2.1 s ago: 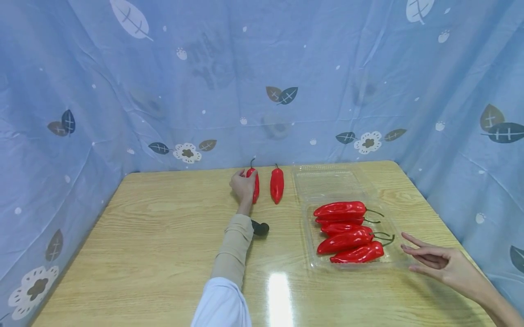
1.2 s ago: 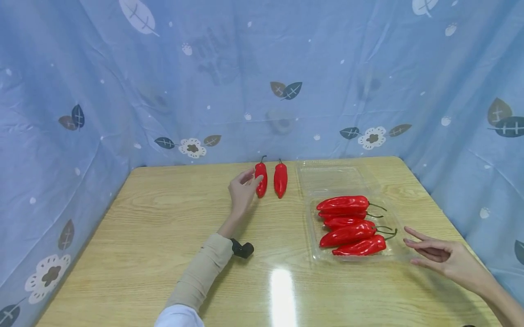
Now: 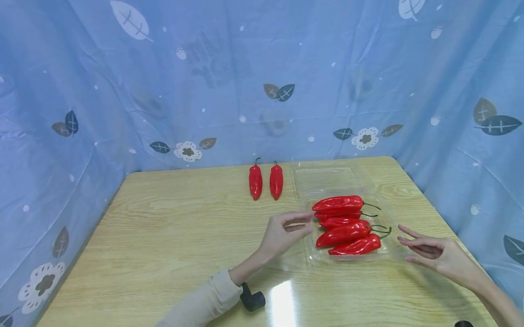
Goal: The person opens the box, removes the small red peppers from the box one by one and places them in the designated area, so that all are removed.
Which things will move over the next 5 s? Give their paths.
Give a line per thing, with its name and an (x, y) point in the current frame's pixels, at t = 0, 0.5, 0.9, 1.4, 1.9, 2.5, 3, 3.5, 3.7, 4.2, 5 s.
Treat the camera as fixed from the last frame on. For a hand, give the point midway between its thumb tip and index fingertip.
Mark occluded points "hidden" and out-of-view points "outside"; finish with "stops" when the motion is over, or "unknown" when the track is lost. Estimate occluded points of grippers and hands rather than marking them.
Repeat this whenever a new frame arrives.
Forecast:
red pepper: (345, 233) (345, 233) (345, 233) (349, 231) (350, 231) (353, 228) (355, 227) (352, 226) (348, 219) (327, 212) (278, 204)
left hand: (315, 223) (346, 233) (366, 234) (371, 232) (376, 233) (380, 228) (379, 228) (376, 227) (370, 224) (349, 217) (290, 200)

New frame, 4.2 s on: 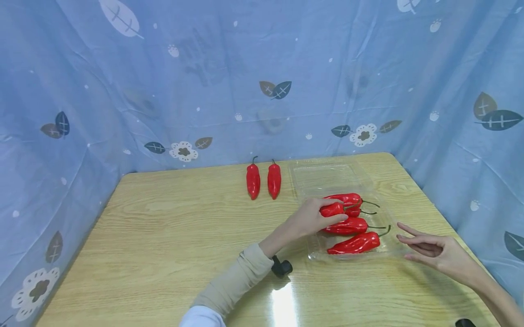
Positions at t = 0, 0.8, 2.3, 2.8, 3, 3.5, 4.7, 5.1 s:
red pepper: (326, 212) (275, 204) (228, 187) (228, 181) (228, 181) (232, 182) stops
left hand: (348, 216) (288, 200) (227, 168) (228, 166) (227, 166) (230, 169) stops

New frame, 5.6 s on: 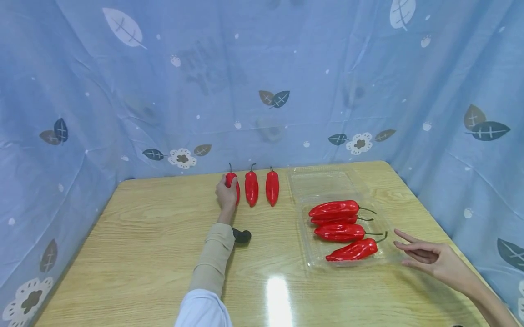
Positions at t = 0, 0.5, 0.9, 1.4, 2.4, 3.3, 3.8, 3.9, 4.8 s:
left hand: (230, 176) (229, 174) (239, 171) (292, 214) (354, 233) (376, 249) (376, 250) (375, 249) (383, 249)

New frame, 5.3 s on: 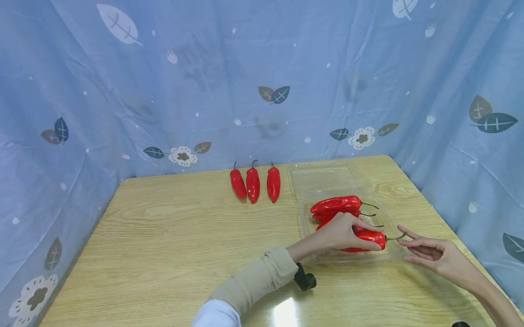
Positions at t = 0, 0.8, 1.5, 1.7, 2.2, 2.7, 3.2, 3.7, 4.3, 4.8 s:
red pepper: (362, 242) (311, 235) (260, 227) (252, 223) (231, 208) (211, 184) (215, 176) (220, 181) (222, 185) (221, 186)
left hand: (384, 241) (331, 230) (271, 210) (258, 203) (231, 186) (209, 165) (211, 159) (218, 168) (219, 173) (216, 174)

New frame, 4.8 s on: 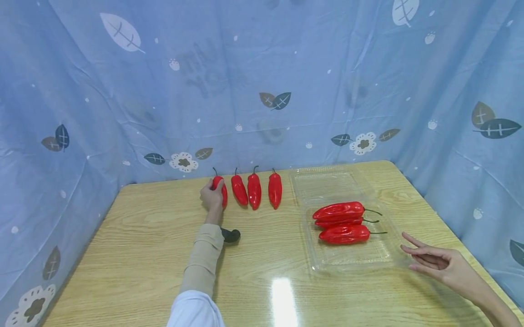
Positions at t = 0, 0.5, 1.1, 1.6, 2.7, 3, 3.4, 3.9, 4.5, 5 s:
left hand: (217, 180) (218, 180) (218, 180) (213, 178) (268, 217) (293, 231) (326, 238) (353, 229) (366, 209) (364, 215)

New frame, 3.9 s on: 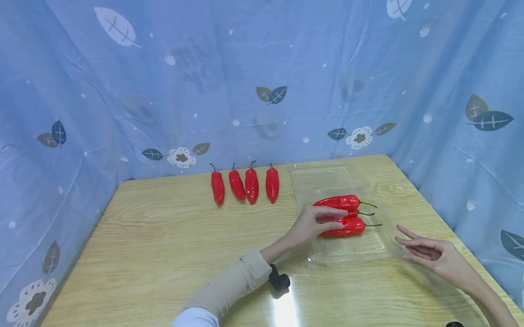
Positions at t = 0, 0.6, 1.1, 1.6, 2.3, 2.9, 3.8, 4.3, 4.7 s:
red pepper: (337, 202) (338, 202) (341, 209) (344, 211) (344, 209) (328, 208) (277, 228) (271, 247) (272, 235)
left hand: (348, 222) (361, 202) (360, 208) (361, 211) (363, 208) (343, 205) (284, 210) (271, 225) (272, 215)

